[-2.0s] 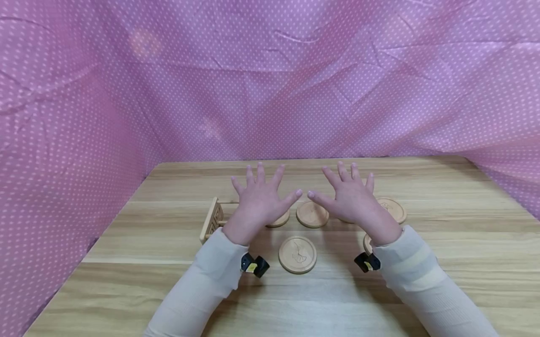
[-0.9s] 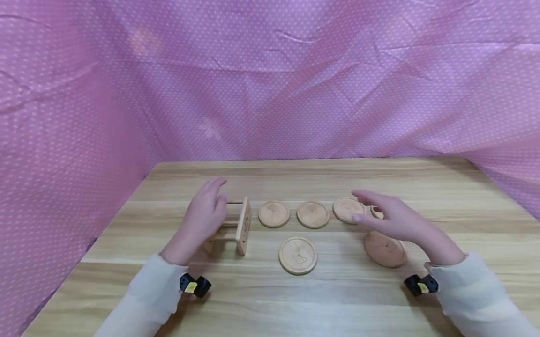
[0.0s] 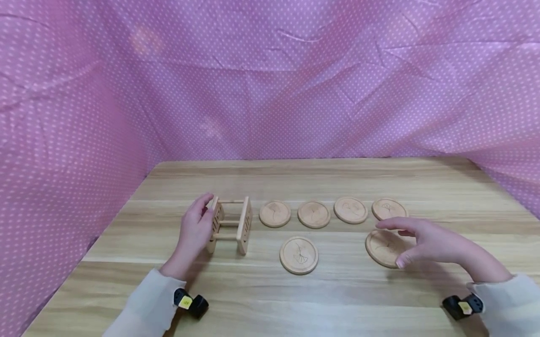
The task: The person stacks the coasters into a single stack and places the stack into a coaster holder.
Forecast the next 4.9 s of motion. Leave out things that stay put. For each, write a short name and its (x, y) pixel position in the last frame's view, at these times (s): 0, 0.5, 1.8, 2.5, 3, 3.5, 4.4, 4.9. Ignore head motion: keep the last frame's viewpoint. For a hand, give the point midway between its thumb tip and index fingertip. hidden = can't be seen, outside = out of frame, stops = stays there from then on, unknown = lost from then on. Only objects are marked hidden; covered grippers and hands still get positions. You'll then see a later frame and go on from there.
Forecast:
round wooden coaster: (386, 248) (385, 248) (384, 248) (384, 246) (381, 243) (372, 237) (343, 234) (329, 235)
right hand: (382, 244) (382, 247) (379, 247) (379, 247) (376, 244) (366, 237) (338, 234) (323, 235)

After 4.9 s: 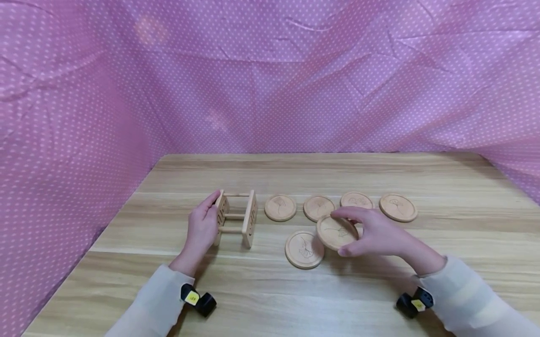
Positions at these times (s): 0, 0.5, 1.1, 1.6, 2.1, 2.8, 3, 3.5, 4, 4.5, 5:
round wooden coaster: (337, 232) (321, 235) (310, 242) (307, 245) stops
right hand: (330, 231) (316, 234) (306, 242) (302, 245) (300, 247) (301, 247) (301, 247) (306, 231) (325, 207) (352, 192) (372, 188)

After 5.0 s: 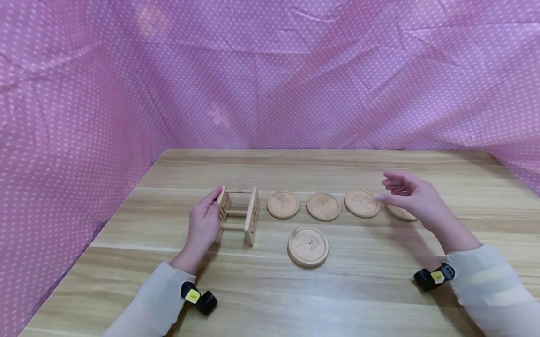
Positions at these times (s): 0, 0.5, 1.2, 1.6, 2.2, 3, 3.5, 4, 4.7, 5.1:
round wooden coaster: (402, 210) (402, 210) (402, 210) (402, 210) (403, 205) (404, 205) (403, 203) (400, 201) (396, 196) (392, 195)
right hand: (377, 185) (393, 185) (399, 197) (399, 199) (395, 202) (396, 203) (397, 201) (393, 198) (388, 193) (384, 192)

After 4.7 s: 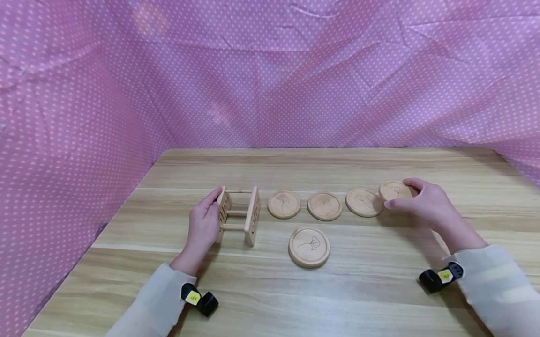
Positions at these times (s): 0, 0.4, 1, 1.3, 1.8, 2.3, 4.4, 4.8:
round wooden coaster: (397, 195) (393, 194) (385, 196) (375, 199) (359, 207) (344, 216) hidden (309, 243)
right hand: (390, 192) (386, 191) (376, 194) (367, 198) (351, 207) (337, 216) unknown

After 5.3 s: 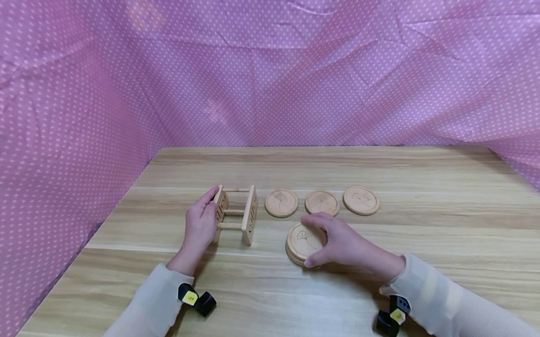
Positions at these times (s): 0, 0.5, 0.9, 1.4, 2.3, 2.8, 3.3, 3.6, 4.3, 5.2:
right hand: (299, 239) (299, 235) (306, 223) (321, 209) (345, 192) (351, 191) (354, 191) (355, 191) (353, 196) (353, 199)

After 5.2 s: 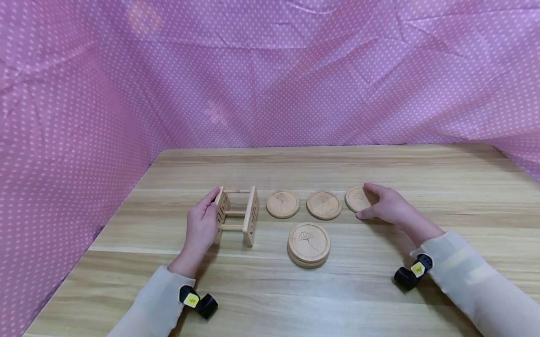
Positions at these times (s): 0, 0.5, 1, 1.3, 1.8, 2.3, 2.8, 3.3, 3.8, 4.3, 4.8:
round wooden coaster: (363, 200) (363, 200) (361, 200) (360, 202) (358, 200) (353, 198) (345, 202) (334, 213) (324, 223) (317, 229) (313, 234)
right hand: (355, 199) (356, 199) (355, 199) (353, 200) (351, 200) (346, 199) (337, 204) (326, 214) (317, 224) (309, 229) (305, 234)

